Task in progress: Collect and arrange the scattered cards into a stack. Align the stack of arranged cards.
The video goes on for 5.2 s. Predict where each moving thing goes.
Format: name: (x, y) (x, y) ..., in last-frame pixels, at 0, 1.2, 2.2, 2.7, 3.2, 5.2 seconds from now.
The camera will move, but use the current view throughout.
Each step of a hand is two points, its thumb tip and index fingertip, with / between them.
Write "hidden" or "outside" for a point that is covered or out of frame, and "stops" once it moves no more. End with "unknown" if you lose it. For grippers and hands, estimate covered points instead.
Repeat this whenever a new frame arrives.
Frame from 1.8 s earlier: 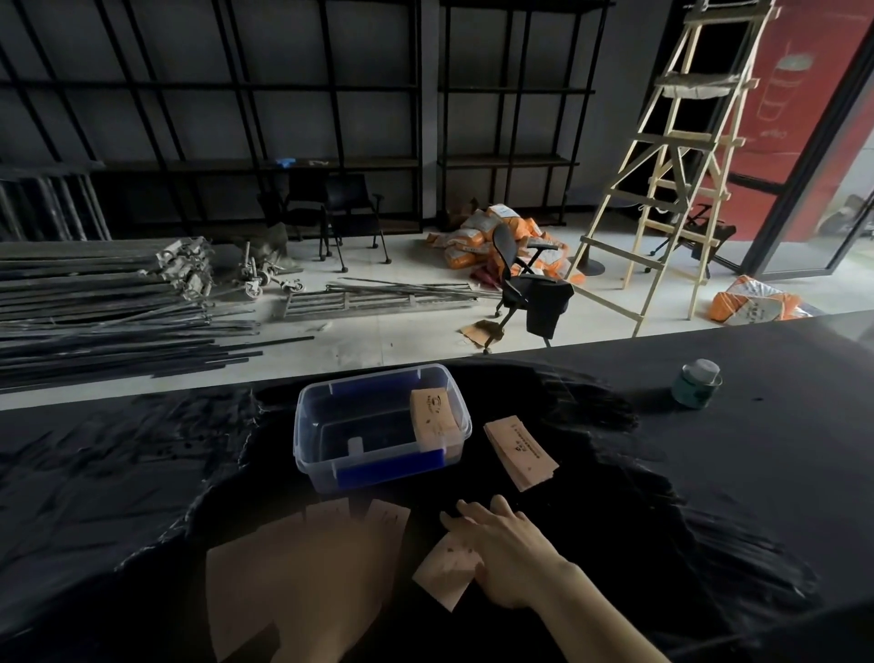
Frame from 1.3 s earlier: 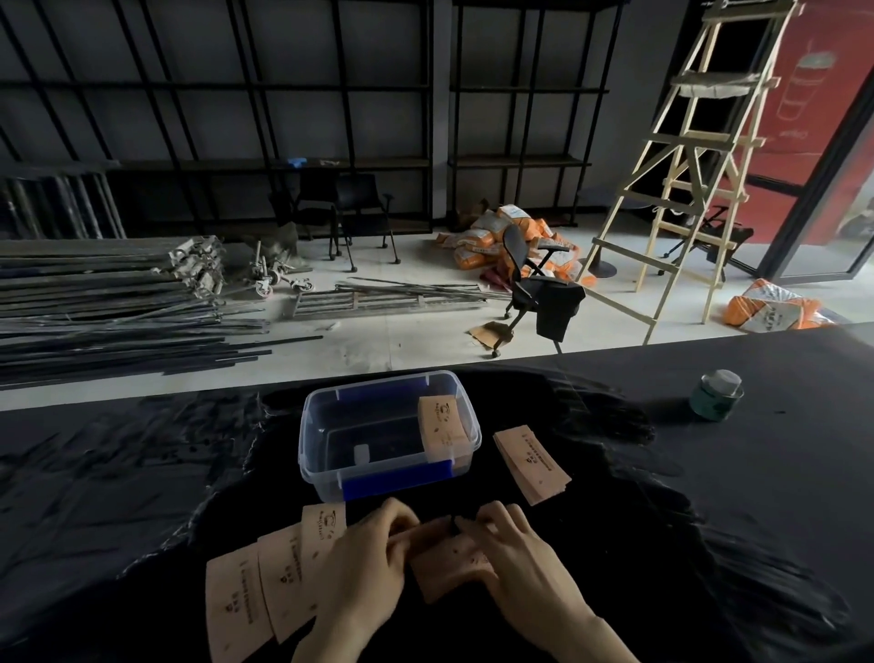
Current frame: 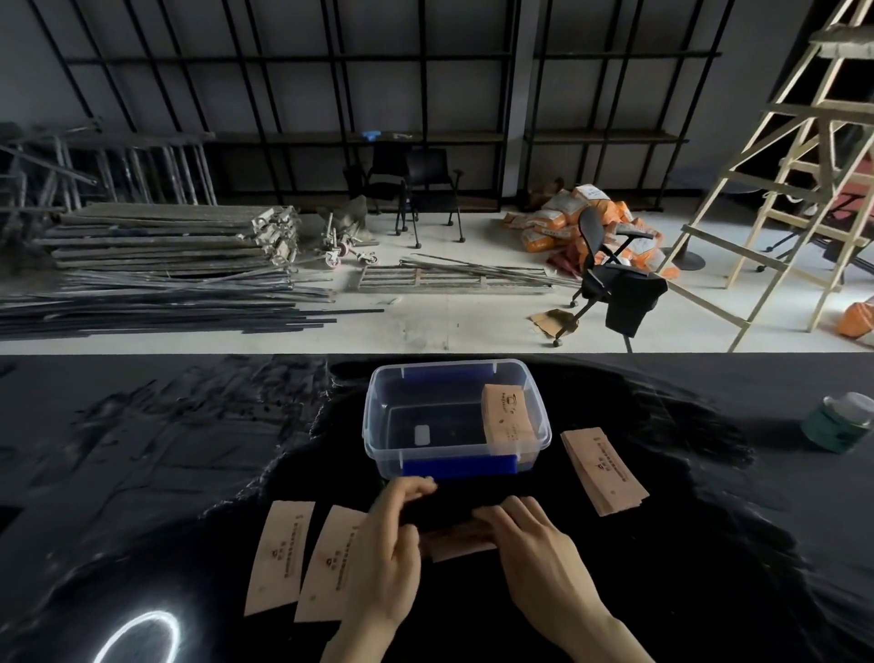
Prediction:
stack of brown cards: (460, 541) (363, 556) (450, 519) (607, 471) (598, 446) (477, 499)
left hand: (404, 531)/(430, 492) (296, 562)/(267, 515) (447, 540)/(447, 503) (598, 488)/(585, 468) (595, 468)/(565, 444) (447, 483)/(464, 478)
right hand: (484, 550)/(467, 503) (386, 566)/(378, 509) (445, 533)/(461, 474) (612, 490)/(628, 478) (612, 447)/(620, 432) unknown

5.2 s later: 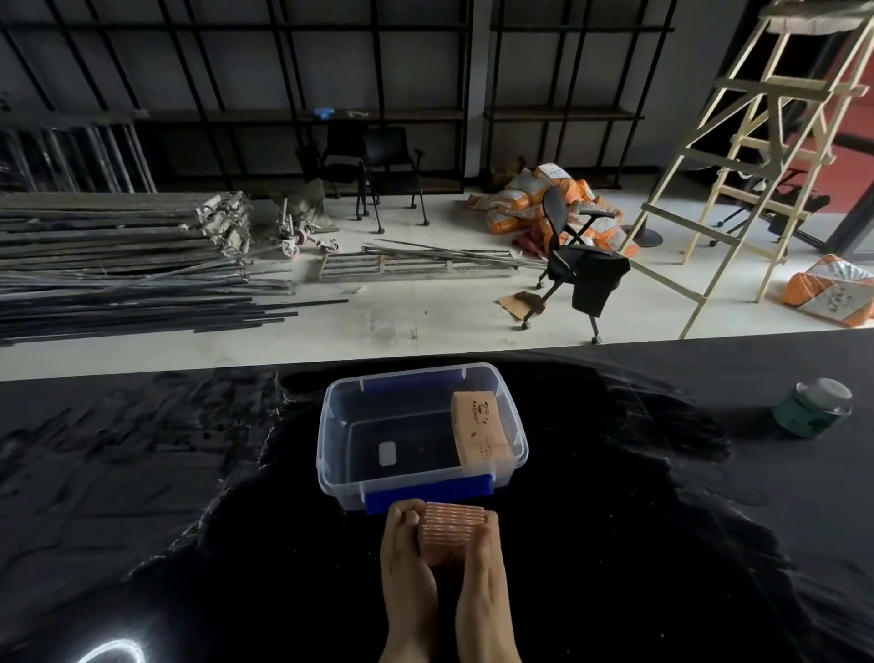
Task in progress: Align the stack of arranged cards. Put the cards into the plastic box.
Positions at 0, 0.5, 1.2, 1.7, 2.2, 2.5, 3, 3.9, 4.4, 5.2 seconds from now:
stack of brown cards: (451, 532) (476, 528) (431, 552) (429, 552) (430, 547) (439, 546) (436, 495) (351, 435) (402, 439) (437, 470)

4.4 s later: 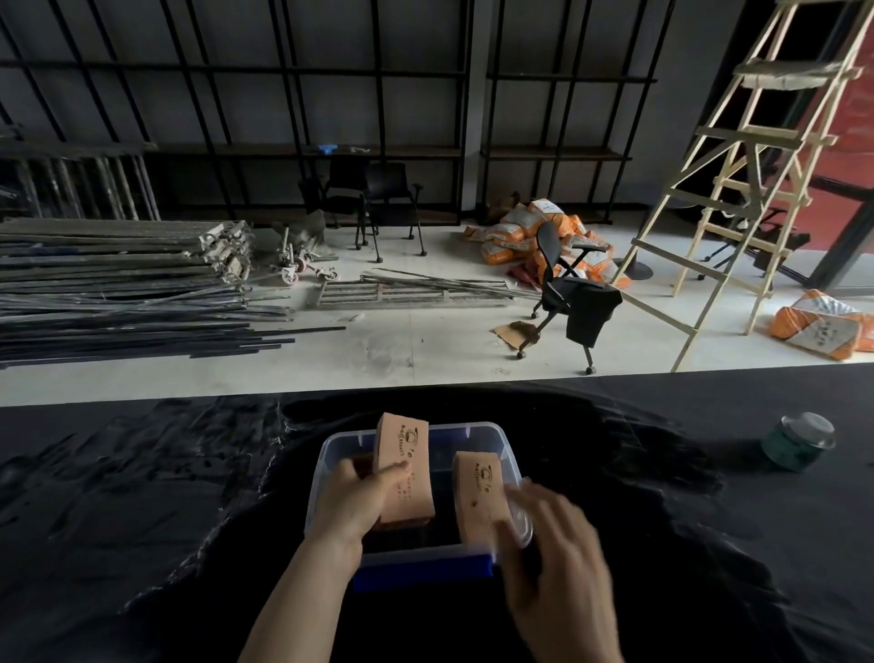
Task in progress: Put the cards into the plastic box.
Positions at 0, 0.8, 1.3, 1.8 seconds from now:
stack of brown cards: (404, 469) (436, 500) (436, 502) (445, 493)
left hand: (408, 464)/(395, 464) (447, 489)/(424, 504) (441, 495)/(420, 490) (437, 472)/(406, 462)
right hand: (501, 524)/(502, 484) (534, 536)/(553, 491) (533, 540)/(551, 497) (539, 523)/(559, 477)

